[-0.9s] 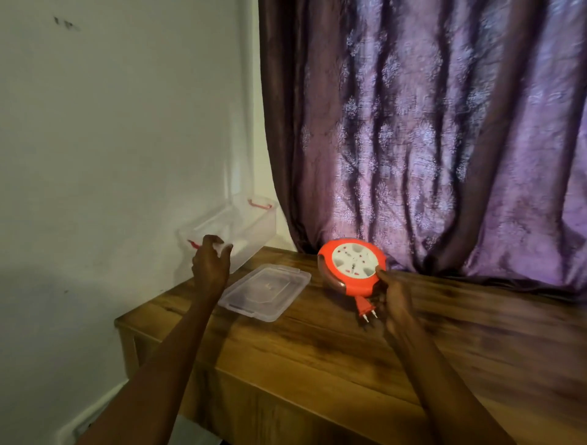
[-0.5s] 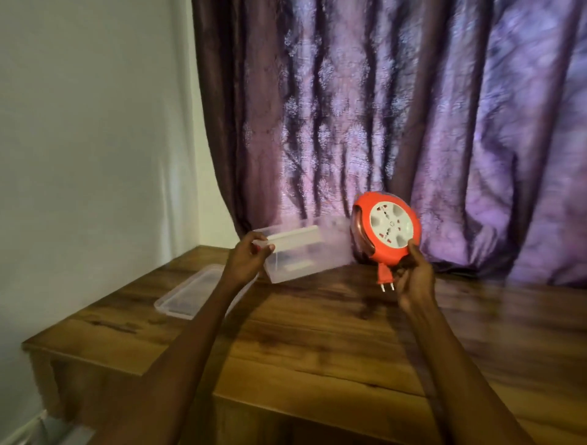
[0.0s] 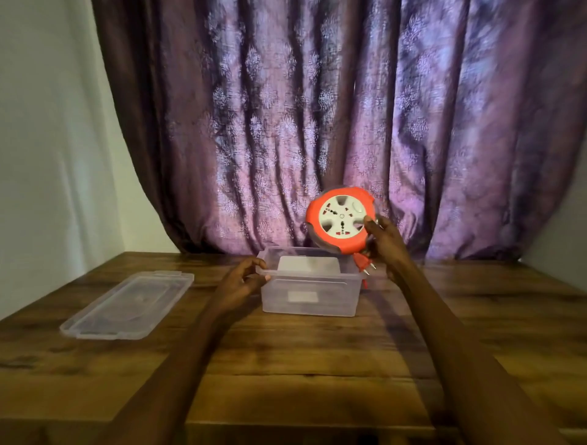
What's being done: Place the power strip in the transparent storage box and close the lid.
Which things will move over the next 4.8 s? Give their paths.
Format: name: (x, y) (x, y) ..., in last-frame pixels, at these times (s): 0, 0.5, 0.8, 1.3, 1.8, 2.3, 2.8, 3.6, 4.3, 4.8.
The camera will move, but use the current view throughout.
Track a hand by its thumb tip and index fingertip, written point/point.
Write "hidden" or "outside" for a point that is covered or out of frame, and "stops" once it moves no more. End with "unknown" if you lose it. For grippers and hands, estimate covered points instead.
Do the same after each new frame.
round orange and white power strip: (341, 220) (300, 251) (300, 273) (300, 278) stops
transparent plastic lid: (130, 305) (130, 305) (130, 305) (130, 305) (132, 303) (192, 250) (298, 235) (310, 252) (310, 262) (310, 262)
left hand: (270, 274)/(268, 272) (269, 277)/(266, 265) (270, 280)/(265, 268) (271, 282)/(266, 266) (179, 303)/(164, 298) (205, 274)/(200, 265) (275, 257)/(268, 236) (254, 236)/(262, 252) (262, 262)/(267, 265) (259, 254)/(268, 263)
right hand: (363, 220)/(359, 222) (314, 238)/(319, 242) (315, 259)/(316, 262) (314, 270)/(318, 257) (286, 251)/(281, 249) (298, 249)/(290, 235) (350, 240)/(341, 223) (365, 248)/(367, 265) (362, 265)/(357, 269) (366, 257)/(356, 275)

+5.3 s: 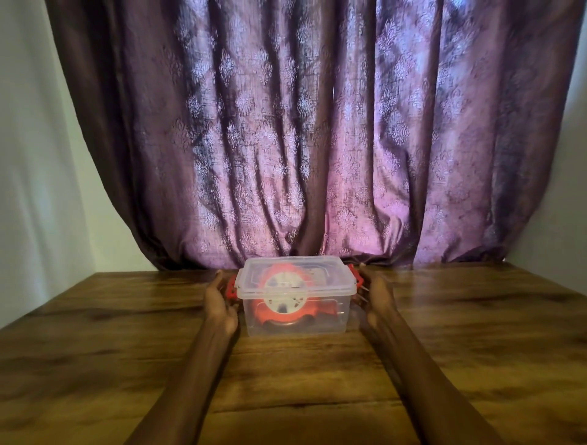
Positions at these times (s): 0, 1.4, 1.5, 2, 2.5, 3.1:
round orange and white power strip: (285, 294) (280, 294) (276, 293) (180, 297) (46, 318) outside
transparent storage box with red latches: (295, 299) (289, 300) (283, 297) (180, 301) (42, 321) outside
transparent plastic lid: (295, 275) (288, 277) (282, 275) (181, 278) (46, 297) outside
left hand: (225, 271)/(233, 274) (257, 294)/(252, 285) (255, 296)/(245, 288) (193, 312)/(179, 299) (56, 327)/(40, 317) (0, 334)/outside
right hand: (358, 270)/(351, 273) (316, 286)/(331, 259) (313, 285)/(323, 264) (225, 280)/(233, 263) (102, 294)/(119, 269) (51, 296)/(75, 270)

